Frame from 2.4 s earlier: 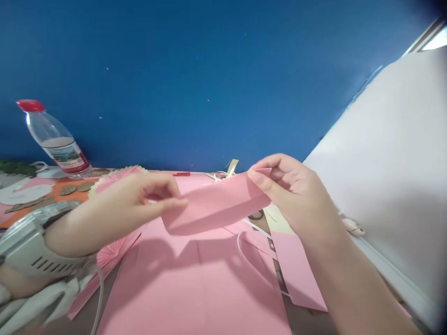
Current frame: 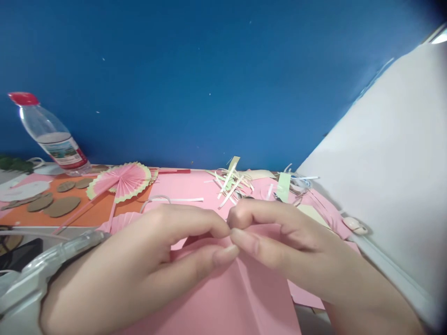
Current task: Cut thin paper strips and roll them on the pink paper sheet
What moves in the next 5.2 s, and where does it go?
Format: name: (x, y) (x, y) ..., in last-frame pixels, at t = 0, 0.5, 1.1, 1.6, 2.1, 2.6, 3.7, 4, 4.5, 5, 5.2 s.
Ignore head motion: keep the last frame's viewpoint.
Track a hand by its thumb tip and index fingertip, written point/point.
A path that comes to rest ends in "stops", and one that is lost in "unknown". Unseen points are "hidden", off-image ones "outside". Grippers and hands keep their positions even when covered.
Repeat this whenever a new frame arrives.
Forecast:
pink paper sheet: (227, 284) (230, 291) (231, 288) (228, 280) (200, 277) (206, 281) (191, 250) (193, 245) (193, 250) (193, 247) (195, 251)
left hand: (227, 244)/(226, 257) (229, 249)/(236, 271) (232, 239)/(236, 262) (209, 244)/(191, 253) (181, 236)/(161, 249) (179, 250)/(166, 265) (154, 230)/(155, 230) (162, 231)/(158, 242) unknown
right hand: (234, 228)/(248, 250) (243, 241)/(265, 262) (243, 232)/(266, 259) (250, 206)/(259, 233) (218, 215)/(231, 228) (220, 233)/(229, 243) (234, 218)/(241, 230) (240, 216)/(248, 231) (241, 213)/(252, 231) (242, 212)/(253, 231) (242, 212)/(247, 228)

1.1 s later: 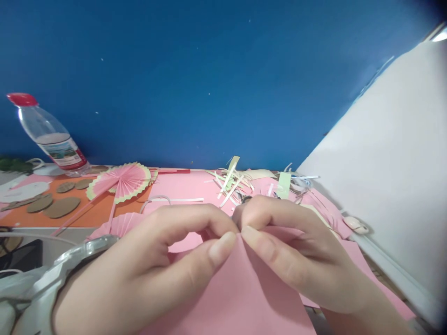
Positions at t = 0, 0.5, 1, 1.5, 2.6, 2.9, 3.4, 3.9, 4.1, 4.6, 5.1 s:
pink paper sheet: (230, 290) (228, 283) (199, 279) (206, 283) (191, 251) (193, 246) (193, 251) (193, 248) (195, 252) (194, 255) (191, 253)
left hand: (232, 241)/(236, 264) (208, 246)/(190, 255) (181, 237)/(161, 251) (178, 251)/(166, 266) (154, 231)/(155, 231) (162, 232)/(158, 243) unknown
right hand: (243, 233)/(266, 261) (250, 207)/(259, 235) (218, 215)/(230, 229) (220, 233)/(230, 244) (234, 219)/(241, 230) (240, 217)/(248, 232) (241, 214)/(252, 232) (242, 213)/(253, 232) (242, 212)/(247, 229) (244, 214)/(248, 230) (239, 215)/(241, 229)

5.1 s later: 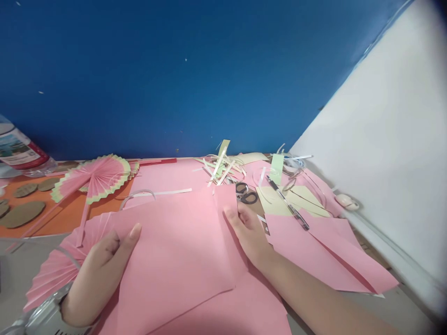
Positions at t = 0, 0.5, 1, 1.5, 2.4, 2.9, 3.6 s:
pink paper sheet: (176, 253) (175, 256) (174, 257) (177, 226) (172, 232) (172, 232) (168, 211)
left hand: (141, 230)/(118, 255) (139, 229)/(118, 256) (138, 228)/(118, 256) (137, 227)/(131, 243) (130, 225)/(120, 246) (130, 224)/(121, 245) (134, 227)/(130, 240)

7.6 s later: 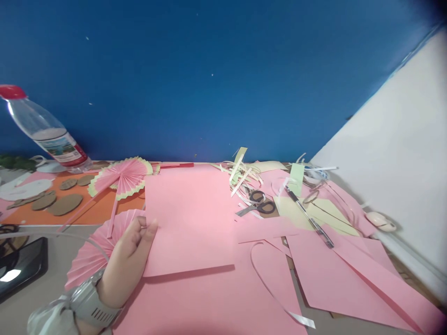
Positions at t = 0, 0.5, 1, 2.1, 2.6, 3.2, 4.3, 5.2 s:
pink paper sheet: (190, 220) (189, 220) (189, 221) (187, 218) (175, 212) (209, 196) (198, 295) (208, 269)
thin pale pink paper strip: (264, 281) (264, 281) (272, 295) (252, 264) hidden hidden hidden hidden
left hand: (157, 224)/(153, 236) (157, 225)/(152, 235) (157, 223)/(153, 234) (155, 222)/(150, 231) (146, 220)/(147, 222) (140, 225)/(151, 229) (193, 290)/(184, 293) (174, 243)/(173, 239)

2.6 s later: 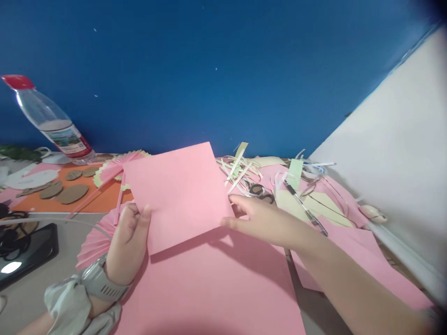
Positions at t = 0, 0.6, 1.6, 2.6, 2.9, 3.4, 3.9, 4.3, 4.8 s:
pink paper sheet: (180, 197) (212, 184) (203, 272) (212, 251) (203, 250) (208, 270) (213, 286) stops
thin pale yellow paper strip: hidden hidden hidden hidden hidden hidden (227, 179) (184, 251) (200, 233)
left hand: (151, 207)/(152, 209) (147, 211)/(156, 215) (195, 270)/(187, 274) (178, 228)/(176, 225) (169, 224)/(170, 208) (204, 319)/(219, 257) (208, 310)/(218, 252) (184, 242)/(183, 256) (174, 225)/(165, 245)
right hand: (224, 211)/(231, 216) (267, 167)/(269, 179) (217, 197)/(212, 188) (208, 208)/(200, 201) (232, 206)/(237, 215) (240, 214)/(242, 221) (237, 189)/(227, 190) (182, 248)/(191, 256) (227, 226)/(241, 237)

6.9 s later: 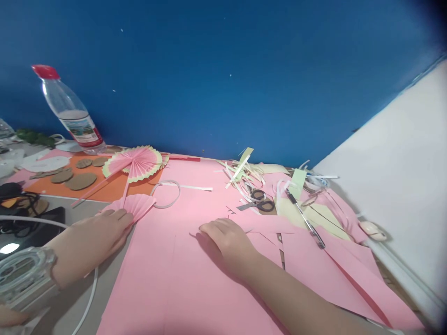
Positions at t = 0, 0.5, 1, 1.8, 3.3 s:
thin pale yellow paper strip: hidden hidden (216, 211) (229, 209) (233, 208)
pleated pink half-circle paper fan: hidden (121, 215) (174, 197) (203, 220) (206, 211)
right hand: (204, 235)/(202, 237) (202, 235)/(202, 241) (221, 217)/(216, 220) (219, 210)/(228, 227) (222, 212)/(224, 223)

